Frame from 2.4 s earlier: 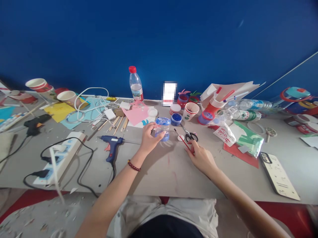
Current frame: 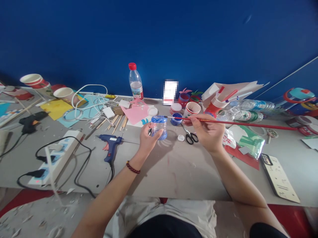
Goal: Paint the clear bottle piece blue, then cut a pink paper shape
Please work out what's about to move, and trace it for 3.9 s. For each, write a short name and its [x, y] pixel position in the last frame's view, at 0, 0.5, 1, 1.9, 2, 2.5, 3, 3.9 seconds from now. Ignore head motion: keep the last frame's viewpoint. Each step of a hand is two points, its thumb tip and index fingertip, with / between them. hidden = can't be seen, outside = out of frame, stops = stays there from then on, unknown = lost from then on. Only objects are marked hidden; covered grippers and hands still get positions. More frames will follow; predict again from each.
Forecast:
long red paintbrush: [229, 123] [221, 127] [220, 124] [217, 118] [219, 119] [217, 118] [235, 115] [215, 162]
right hand: [192, 119]/[189, 120] [187, 123]/[183, 123] [189, 121]/[186, 122] [192, 116]/[189, 118] [192, 115]/[190, 118] [194, 115]/[191, 117] [201, 110]/[197, 112] [179, 136]/[177, 137]

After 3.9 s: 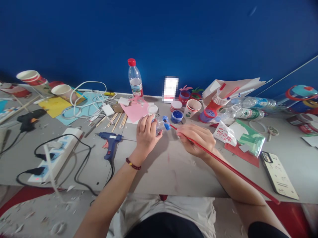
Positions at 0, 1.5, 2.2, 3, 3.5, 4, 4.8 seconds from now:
long red paintbrush: [219, 160] [214, 163] [212, 163] [210, 165] [213, 163] [206, 164] [208, 163]

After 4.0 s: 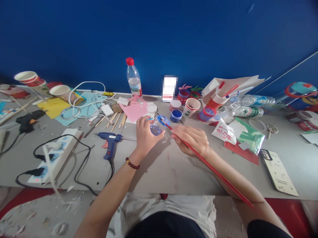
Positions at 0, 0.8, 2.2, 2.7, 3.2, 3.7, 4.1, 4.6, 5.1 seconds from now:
long red paintbrush: [206, 162] [207, 161] [212, 162] [205, 157] [210, 149] [210, 155] [208, 158] stops
right hand: [174, 136]/[171, 135] [176, 136]/[172, 136] [177, 134]/[175, 132] [175, 132]/[172, 130] [177, 130]/[176, 129] [175, 133]/[175, 132] stops

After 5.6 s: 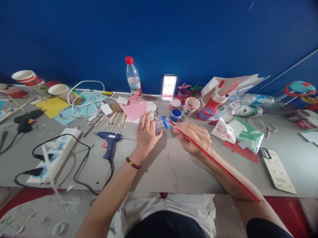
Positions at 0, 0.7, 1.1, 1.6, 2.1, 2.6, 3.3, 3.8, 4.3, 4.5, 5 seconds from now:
long red paintbrush: [210, 157] [208, 157] [205, 156] [206, 156] [207, 157] [209, 158] [217, 157] [220, 158] [227, 158] [230, 157] [232, 155]
left hand: [159, 129]/[157, 124] [159, 128]/[157, 122] [160, 129]/[157, 121] [161, 129]/[156, 123] [162, 129]/[155, 125] [162, 128]/[155, 126] [161, 125]/[160, 125] [158, 123]/[161, 124] [158, 123]/[161, 122] [156, 122]/[161, 121] [153, 121]/[161, 121]
right hand: [177, 132]/[174, 131] [175, 132]/[173, 132] [173, 133]/[171, 133] [175, 133]/[172, 133] [176, 133]/[173, 133] [175, 133]/[173, 132] [179, 132]/[175, 132] [181, 132]/[176, 131] [183, 131]/[178, 132] [185, 131]/[179, 131] [189, 126]/[183, 126]

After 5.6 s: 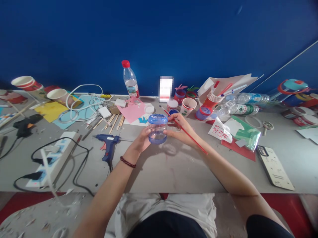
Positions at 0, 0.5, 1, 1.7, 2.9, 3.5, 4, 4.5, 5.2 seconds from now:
long red paintbrush: [187, 133] [187, 133] [178, 132] [224, 114] [218, 109] [210, 111] [223, 107] [226, 109] [240, 106]
left hand: [152, 129]/[161, 124] [157, 128]/[159, 120] [161, 130]/[163, 124] [156, 126]/[159, 125] [155, 124]/[156, 124] [157, 126]/[157, 123] [159, 127]/[152, 122] [162, 129]/[155, 118] [158, 129]/[158, 119]
right hand: [163, 132]/[170, 121] [163, 131]/[174, 121] [160, 134]/[173, 122] [203, 105]/[191, 108] [188, 110]/[188, 114] [185, 112]/[184, 116] [194, 106]/[193, 109] [192, 110]/[190, 113] [199, 106]/[196, 109]

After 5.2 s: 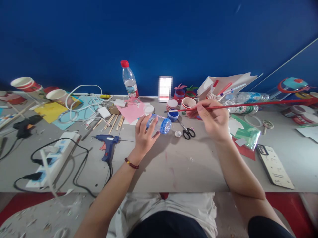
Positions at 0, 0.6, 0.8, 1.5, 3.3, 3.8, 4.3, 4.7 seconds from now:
clear plastic bottle piece with blue paint: [160, 125] [160, 124] [156, 125] [156, 129] [156, 126] [155, 126] stops
long red paintbrush: [238, 105] [242, 106] [241, 109] [209, 111] [207, 113] [208, 111] [207, 113] [202, 115]
left hand: [158, 129]/[157, 119] [161, 129]/[158, 121] [150, 123]/[157, 121] [150, 126]/[158, 125] [156, 126]/[152, 127] [155, 124]/[154, 123] unknown
right hand: [197, 106]/[195, 109] [203, 106]/[196, 108] [203, 106]/[195, 107] [189, 111]/[185, 114] [181, 116]/[178, 117] [184, 112]/[182, 115] [184, 113]/[181, 115] [178, 116]/[175, 119]

